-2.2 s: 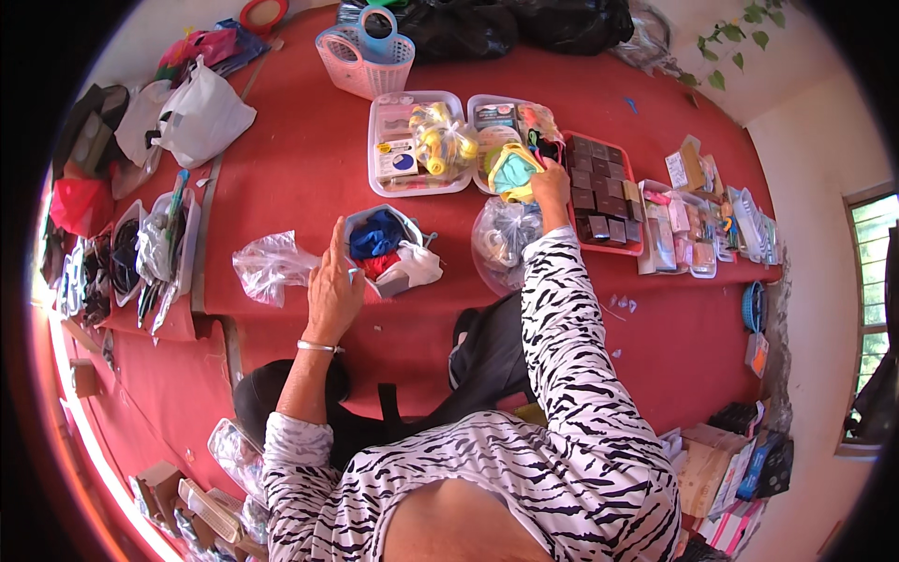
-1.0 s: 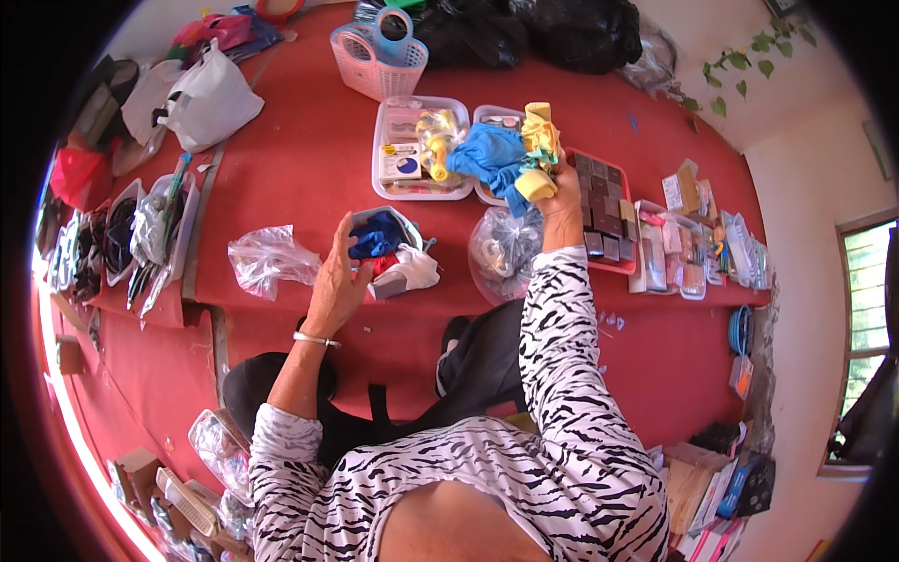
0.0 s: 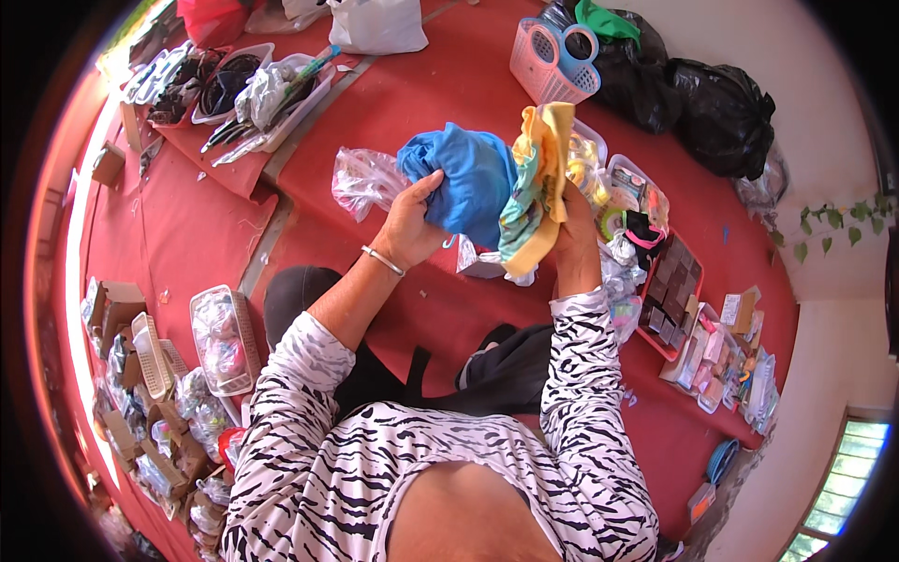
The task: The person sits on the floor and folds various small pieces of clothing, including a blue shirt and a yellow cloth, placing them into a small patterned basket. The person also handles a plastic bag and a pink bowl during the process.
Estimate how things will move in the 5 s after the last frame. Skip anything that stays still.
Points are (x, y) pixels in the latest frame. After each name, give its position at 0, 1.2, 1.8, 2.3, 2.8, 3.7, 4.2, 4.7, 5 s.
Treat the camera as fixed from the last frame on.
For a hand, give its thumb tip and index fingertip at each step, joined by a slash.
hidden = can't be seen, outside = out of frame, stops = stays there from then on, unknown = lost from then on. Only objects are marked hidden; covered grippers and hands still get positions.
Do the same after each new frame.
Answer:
yellow and mint child's underpants: (535, 185) (520, 197) (502, 221) (499, 219) (491, 214) (583, 200) (487, 196) (554, 187) (540, 193)
blue cartoon-print child's underpants: (464, 180) (435, 180) (439, 233) (438, 232) (434, 225) (476, 208) (462, 276) (462, 251) (459, 257)
left hand: (443, 172)/(464, 164) (461, 186)/(464, 171) (449, 214)/(456, 215) (443, 210)/(451, 211) (445, 213)/(452, 209) (488, 219)/(495, 206) (492, 230)/(502, 198) (488, 230)/(502, 196) (475, 208)/(501, 192)
right hand: (556, 172)/(538, 159) (576, 163)/(553, 154) (539, 192)/(529, 182) (531, 186)/(521, 181) (531, 186)/(518, 182) (662, 169)/(642, 134) (547, 141)/(520, 126) (619, 149)/(602, 130) (609, 149)/(592, 132)

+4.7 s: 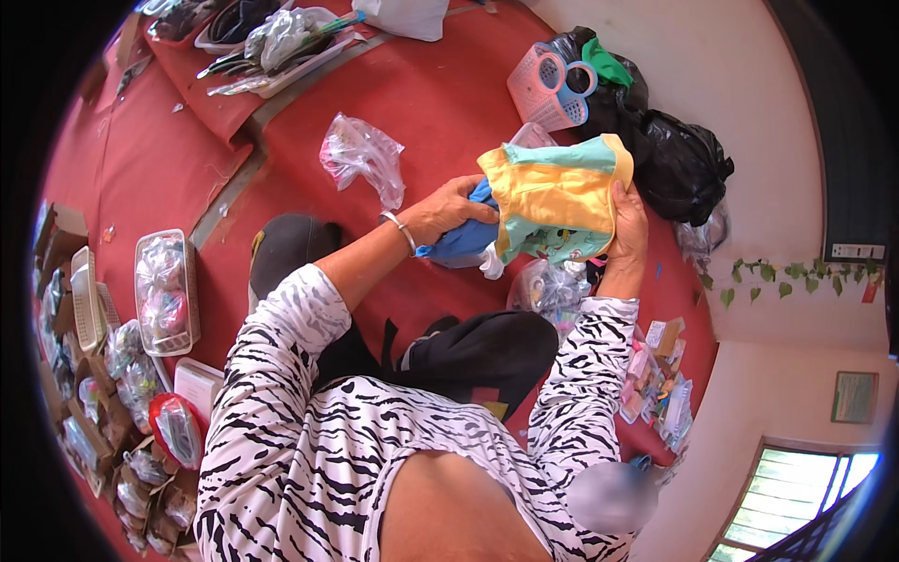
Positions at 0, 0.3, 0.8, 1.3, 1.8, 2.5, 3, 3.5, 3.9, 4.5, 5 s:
yellow and mint child's underpants: (556, 197) (554, 199) (552, 199) (556, 205) (561, 200) (567, 198) (539, 192) (541, 203) (502, 199) (663, 218) (548, 261)
blue cartoon-print child's underpants: (465, 233) (468, 238) (453, 238) (462, 234) (458, 231) (465, 200) (456, 169) (457, 164) (443, 183) (466, 176) (487, 178)
left hand: (496, 220)/(508, 194) (499, 198)/(512, 191) (502, 204)/(506, 186) (477, 150)/(513, 185) (500, 205)/(508, 176) (495, 173)/(494, 141) (476, 150)/(484, 139) (479, 149)/(485, 139) (464, 146)/(476, 146) (473, 147)/(482, 151) (487, 187)/(502, 168)
right hand: (615, 180)/(603, 162) (610, 179)/(598, 162) (600, 177)/(585, 163) (615, 179)/(592, 171) (609, 195)/(600, 168) (621, 229)/(612, 229) (603, 208)/(595, 210) (591, 201)/(588, 175) (544, 203)/(521, 190) (656, 202)/(662, 195) (560, 238)/(559, 225)

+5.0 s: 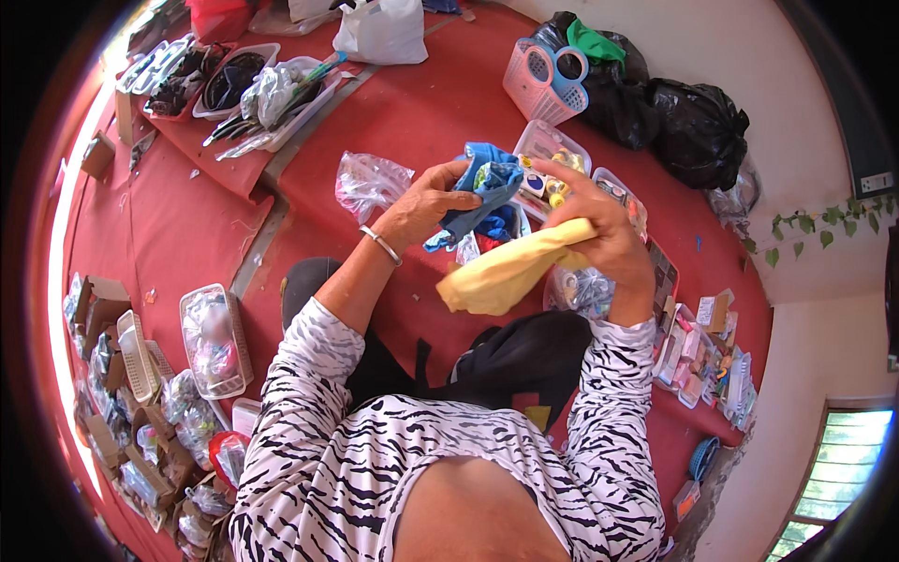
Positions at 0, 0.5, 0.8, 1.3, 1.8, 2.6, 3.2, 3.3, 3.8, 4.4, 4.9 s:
yellow and mint child's underpants: (513, 267) (474, 248) (529, 273) (569, 270) (595, 237) (494, 249) stops
blue cartoon-print child's underpants: (480, 190) (480, 210) (507, 211) (507, 205) (447, 175) (449, 182) (477, 216) (480, 215) (495, 195) (511, 180) (501, 195)
left hand: (480, 199)/(494, 177) (483, 193)/(503, 182) (461, 188)/(482, 165) (469, 182)/(476, 168) (439, 144)/(443, 129) (448, 144)/(448, 124) (445, 144)/(478, 155) (455, 160)/(476, 154) (464, 209)/(471, 186) (440, 158)/(441, 153) (436, 147)/(445, 156)
right hand: (558, 235)/(552, 222) (528, 229)/(528, 214) (618, 222)/(602, 237) (590, 237)/(589, 226) (595, 200)/(591, 183) (547, 204)/(558, 195) (498, 178)/(494, 165) (507, 168)/(502, 163) (557, 157)/(555, 151) (591, 183)/(588, 173) (594, 166)/(585, 165)

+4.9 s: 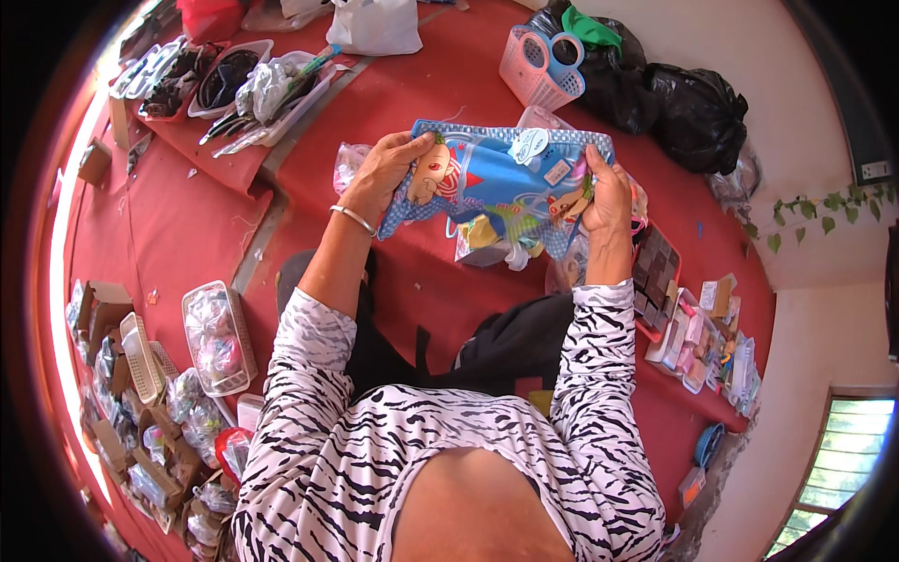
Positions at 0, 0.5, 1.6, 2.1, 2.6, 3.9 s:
blue cartoon-print child's underpants: (499, 178) (497, 174) (525, 170) (465, 193) (491, 193) (463, 204)
left hand: (432, 132)/(441, 142) (424, 122)/(432, 135) (421, 157)/(436, 151) (459, 167)/(466, 154) (452, 166)/(457, 158) (467, 175)/(478, 144)
right hand: (592, 148)/(583, 147) (601, 144)/(592, 145) (632, 182)/(622, 184) (481, 162)/(480, 154) (535, 164)/(538, 146) (473, 157)/(459, 152)

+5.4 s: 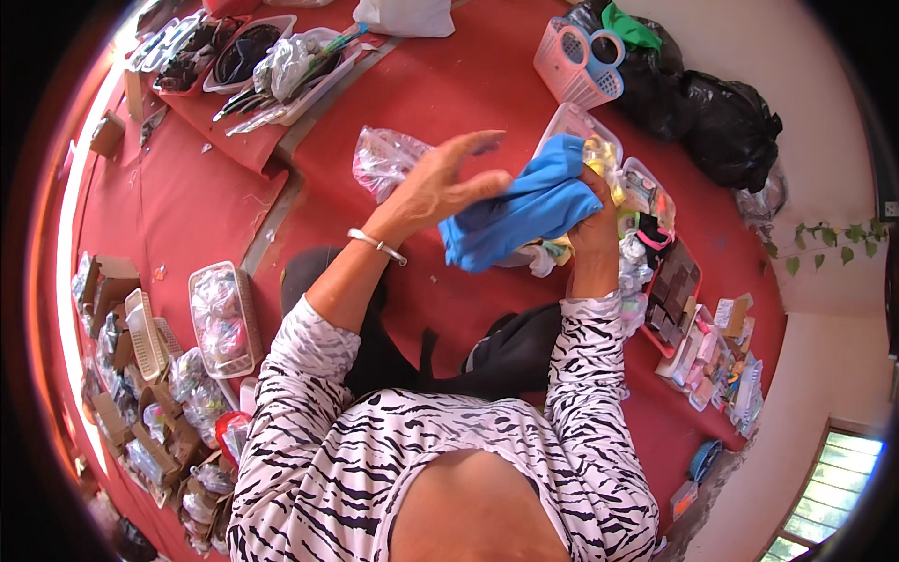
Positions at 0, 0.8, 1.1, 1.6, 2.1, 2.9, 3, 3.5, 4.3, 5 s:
blue cartoon-print child's underpants: (523, 208) (519, 208) (553, 203) (521, 210) (527, 208) (510, 200) (504, 196) (499, 183) (484, 169) (501, 216)
left hand: (510, 179)/(500, 135) (481, 144)/(488, 157) (492, 143)/(507, 154) (506, 213)/(524, 196) (510, 173)/(531, 168) (497, 146)/(535, 132) (504, 158)/(529, 128) (488, 139)/(530, 104) (465, 127)/(506, 93) (508, 151)/(552, 141)
right hand: (574, 183)/(559, 157) (589, 168)/(576, 167) (628, 174)/(603, 159) (506, 245)/(495, 197) (530, 284)/(511, 263) (513, 263)/(500, 233) (503, 265)/(488, 235) (502, 265)/(503, 237) (467, 265)/(461, 251) (405, 251)/(399, 235)

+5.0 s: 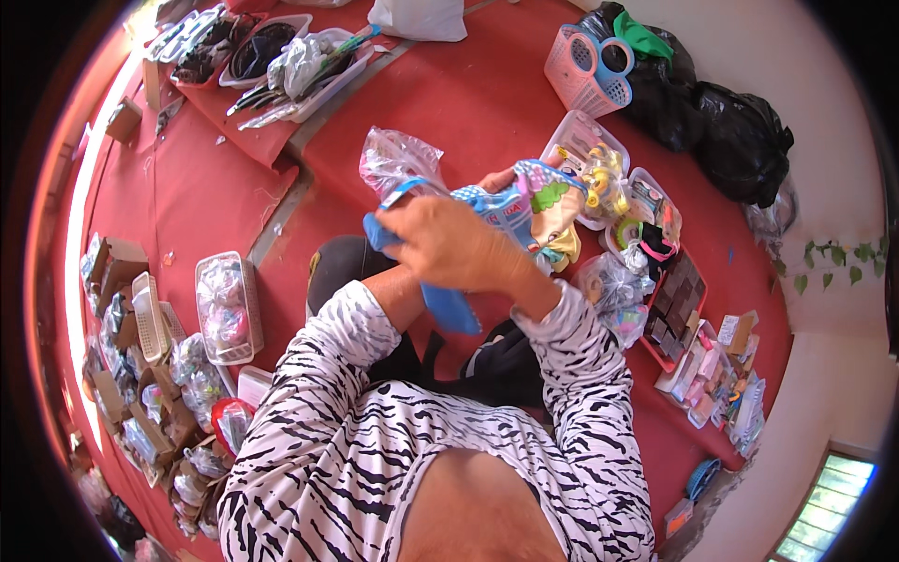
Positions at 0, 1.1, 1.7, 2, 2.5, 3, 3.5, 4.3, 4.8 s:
blue cartoon-print child's underpants: (492, 218) (489, 214) (465, 198) (470, 185) (484, 192) (476, 183) (474, 218) (549, 214) (542, 209)
left hand: (502, 154)/(549, 145) (488, 138)/(551, 134) (460, 113)/(517, 102) (460, 109)/(513, 98) (480, 118)/(531, 117) (457, 118)/(498, 107) (466, 117)/(486, 104) (497, 151)/(505, 162) (506, 156)/(498, 163)
right hand: (395, 247)/(391, 231) (483, 320)/(461, 308) (432, 332)/(436, 302) (461, 272)/(480, 261) (542, 226)/(541, 219) (450, 289)/(470, 270) (487, 274)/(502, 277) (621, 194)/(615, 189) (597, 191)/(598, 202)

